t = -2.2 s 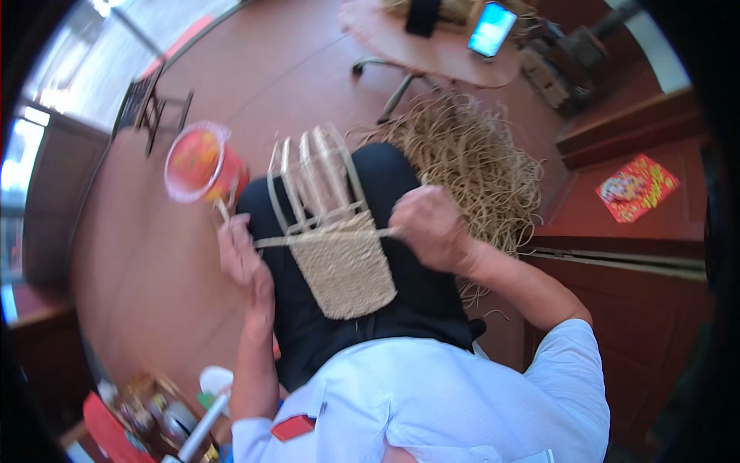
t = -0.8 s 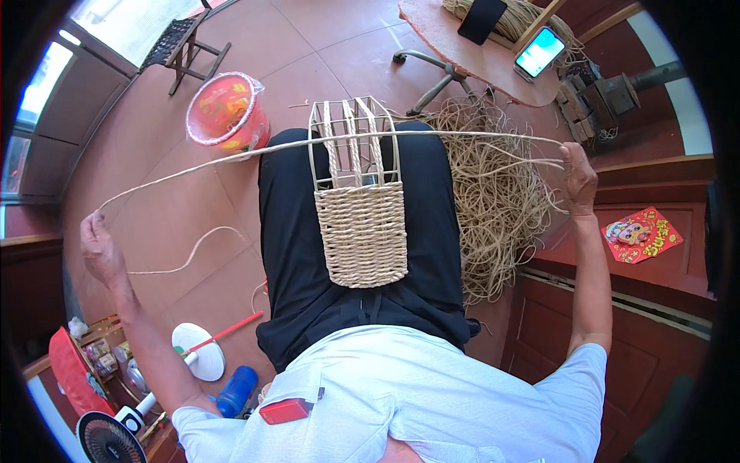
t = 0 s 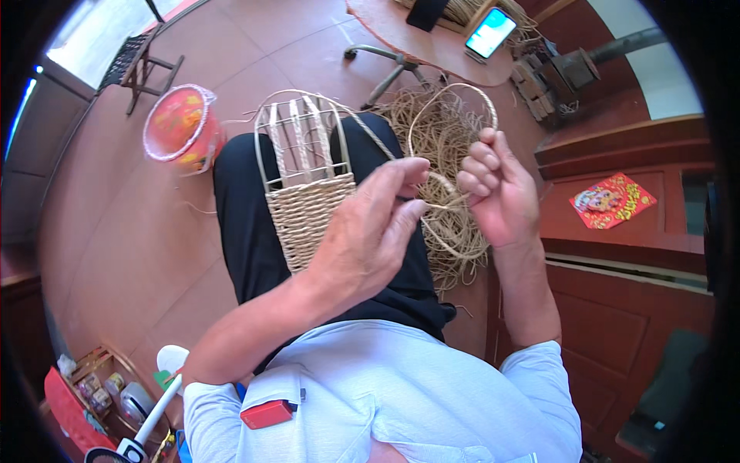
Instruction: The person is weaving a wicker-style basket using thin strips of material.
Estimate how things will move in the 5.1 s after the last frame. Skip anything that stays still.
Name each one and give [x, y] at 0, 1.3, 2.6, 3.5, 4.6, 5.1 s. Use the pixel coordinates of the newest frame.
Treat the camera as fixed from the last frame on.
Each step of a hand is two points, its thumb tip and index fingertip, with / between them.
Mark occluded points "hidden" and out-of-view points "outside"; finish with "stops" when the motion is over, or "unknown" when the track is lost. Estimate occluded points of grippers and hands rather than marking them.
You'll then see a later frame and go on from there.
long twisted straw cord: [445, 93] [495, 227] [369, 220] [358, 174] [317, 167] [320, 155]
left hand: [416, 202]/[423, 163] [459, 278]/[466, 235] [359, 225]/[349, 231] [292, 197]/[294, 199] [298, 167]/[299, 159] [307, 140]/[308, 130]
right hand: [503, 133]/[490, 135] [539, 150]/[531, 153] [385, 229]/[382, 201] [379, 165]/[377, 170] [333, 174]/[335, 166] [328, 161]/[337, 159]

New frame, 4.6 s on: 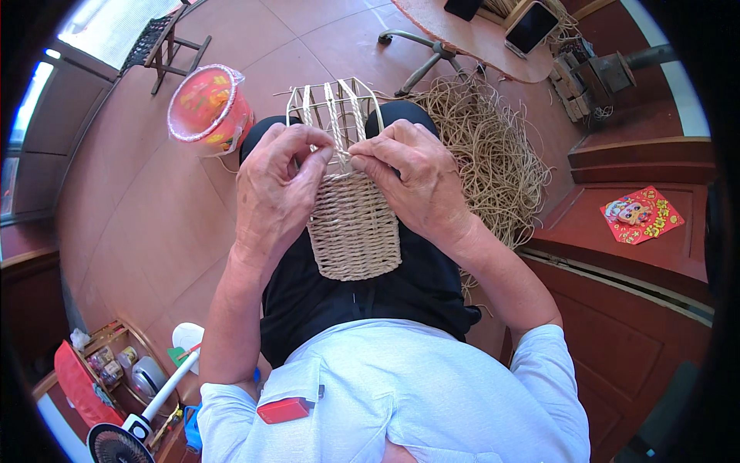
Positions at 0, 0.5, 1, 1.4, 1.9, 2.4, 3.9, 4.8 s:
long twisted straw cord: [343, 154] [347, 141] [344, 144] [340, 144] [337, 141] [339, 143] [347, 153] [357, 171]
left hand: [323, 153]/[325, 145] [334, 125]/[335, 114] [327, 122]/[327, 99] [324, 131]/[330, 96] [329, 127]/[334, 91] [323, 119]/[319, 74] [332, 158]/[338, 105] [324, 177]/[329, 157]
right hand: [361, 162]/[364, 154] [356, 148]/[366, 146] [351, 145]/[364, 146] [348, 145]/[363, 147] [347, 140]/[356, 143] [345, 140]/[354, 141] [361, 159]/[370, 153] [387, 175]/[378, 160]

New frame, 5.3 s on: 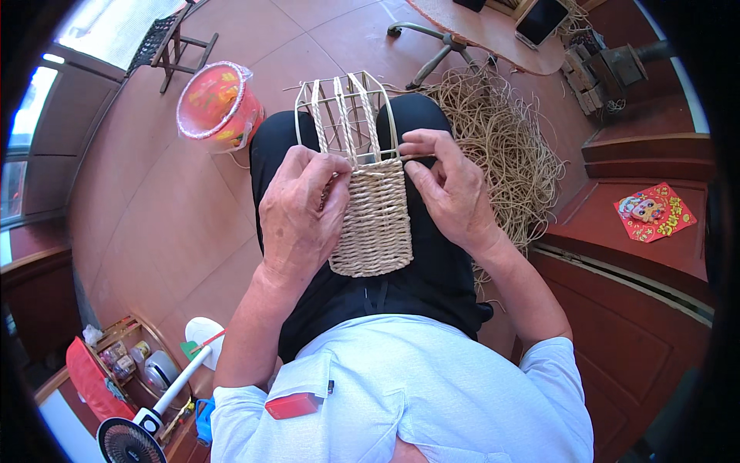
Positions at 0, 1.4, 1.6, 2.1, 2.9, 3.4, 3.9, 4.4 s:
long twisted straw cord: [393, 160] [418, 164] [399, 123] [396, 133] [412, 154] [408, 147] [405, 142] [404, 140]
left hand: [342, 177]/[344, 166] [401, 170]/[403, 157] [372, 158]/[365, 151] [357, 161]/[355, 149] [373, 168]/[374, 155] [372, 166]/[373, 153] [372, 169]/[372, 155] [379, 164]/[373, 153]
right hand: [416, 167]/[413, 142] [429, 166]/[435, 155] [433, 164]/[443, 147] [386, 158]/[393, 140] [372, 156]/[381, 108] [372, 158]/[367, 118] [377, 161]/[359, 138] [397, 179]/[364, 153]

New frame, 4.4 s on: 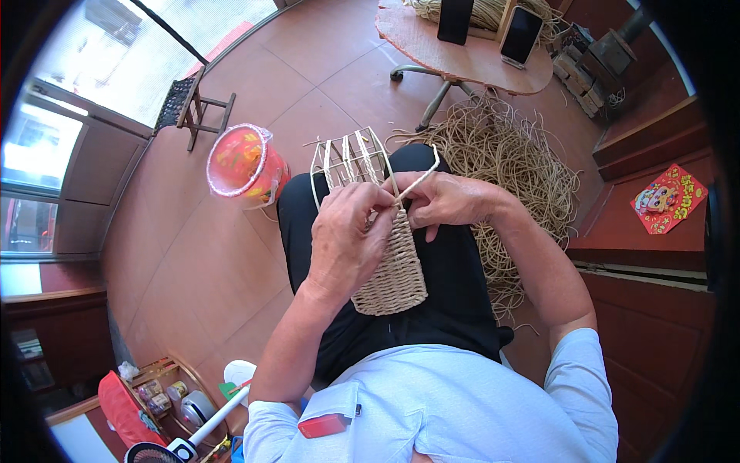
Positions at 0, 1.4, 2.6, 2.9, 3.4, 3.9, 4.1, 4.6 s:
long twisted straw cord: [410, 188] [477, 216] [417, 207] [419, 206] [492, 264] [424, 222] [417, 221] [481, 225]
left hand: [391, 213]/[384, 203] [306, 202]/[307, 192] [298, 215]/[299, 204] [310, 225]/[310, 216] [236, 220]/[236, 211] [322, 215]/[322, 205] [352, 221]/[355, 210] [435, 206]/[438, 201]
right hand: [409, 223]/[378, 203] [529, 228]/[533, 226] [437, 228]/[442, 216] [445, 216]/[452, 210] [567, 346]/[570, 343] [454, 238]/[461, 230] [433, 237]/[442, 231] [530, 258]/[537, 256]

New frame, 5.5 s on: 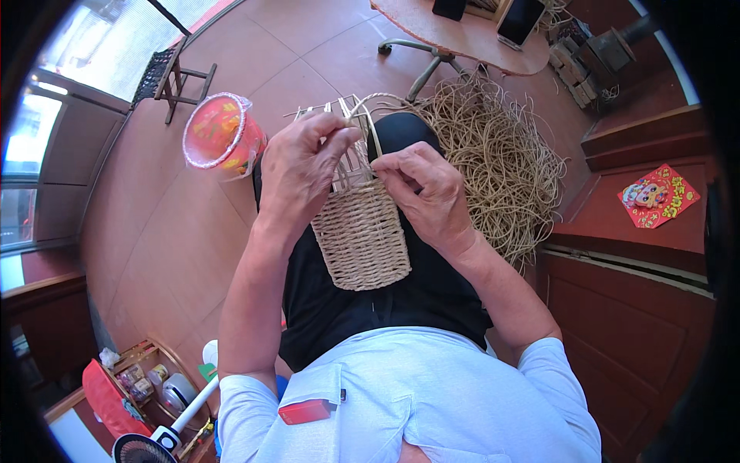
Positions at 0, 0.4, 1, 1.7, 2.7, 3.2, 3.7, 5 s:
long twisted straw cord: [382, 98] [384, 106] [379, 108] [372, 108] [312, 165] [292, 154] [309, 118] [326, 185]
left hand: [351, 127]/[345, 126] [368, 122]/[355, 119] [367, 119]/[357, 116] [360, 151]/[348, 124] [262, 192]/[269, 177] [251, 131]/[254, 118] [305, 128]/[280, 97] [304, 221]/[305, 202]
right hand: [387, 175]/[381, 164] [390, 177]/[377, 161] [389, 178]/[379, 164] [389, 175]/[381, 165] [391, 179]/[382, 172] [348, 223]/[344, 176] [337, 223]/[339, 171] [337, 220]/[346, 185]

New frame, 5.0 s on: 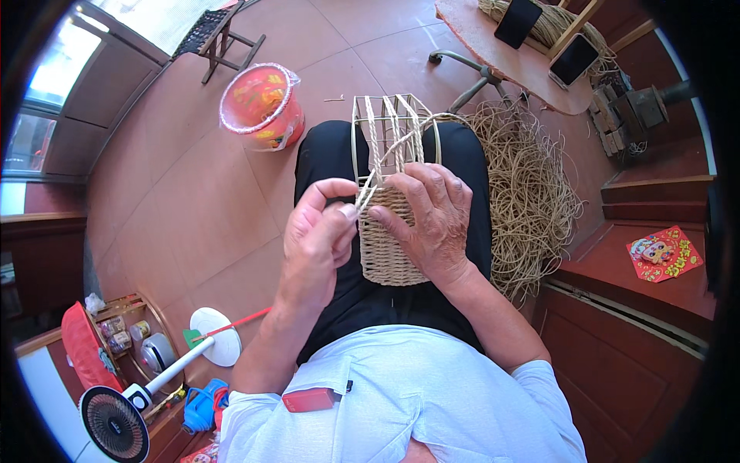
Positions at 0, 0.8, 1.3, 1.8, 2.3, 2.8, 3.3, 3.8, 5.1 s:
partly woven wire-frame basket: [395, 192] [387, 188] [392, 183] [389, 182] [387, 184] [388, 182] [385, 180] [391, 178] [394, 192]
long twisted straw cord: [376, 174] [328, 168] [342, 171] [246, 185] [347, 160] [259, 178] [217, 160] [332, 128] [266, 186]
left hand: [348, 203]/[351, 185] [283, 153]/[302, 149] [334, 182]/[327, 158] [156, 193]/[170, 190] [335, 164]/[330, 164] [198, 138]/[197, 124] [136, 170]/[143, 177] [329, 152]/[314, 156] [357, 206]/[349, 181]
right hand: [375, 211]/[393, 178] [347, 188]/[371, 152] [350, 189]/[374, 147] [350, 187]/[373, 150] [354, 185]/[376, 151] [349, 185]/[374, 151] [339, 187]/[363, 152] [339, 184]/[365, 150] [362, 184]/[382, 155]

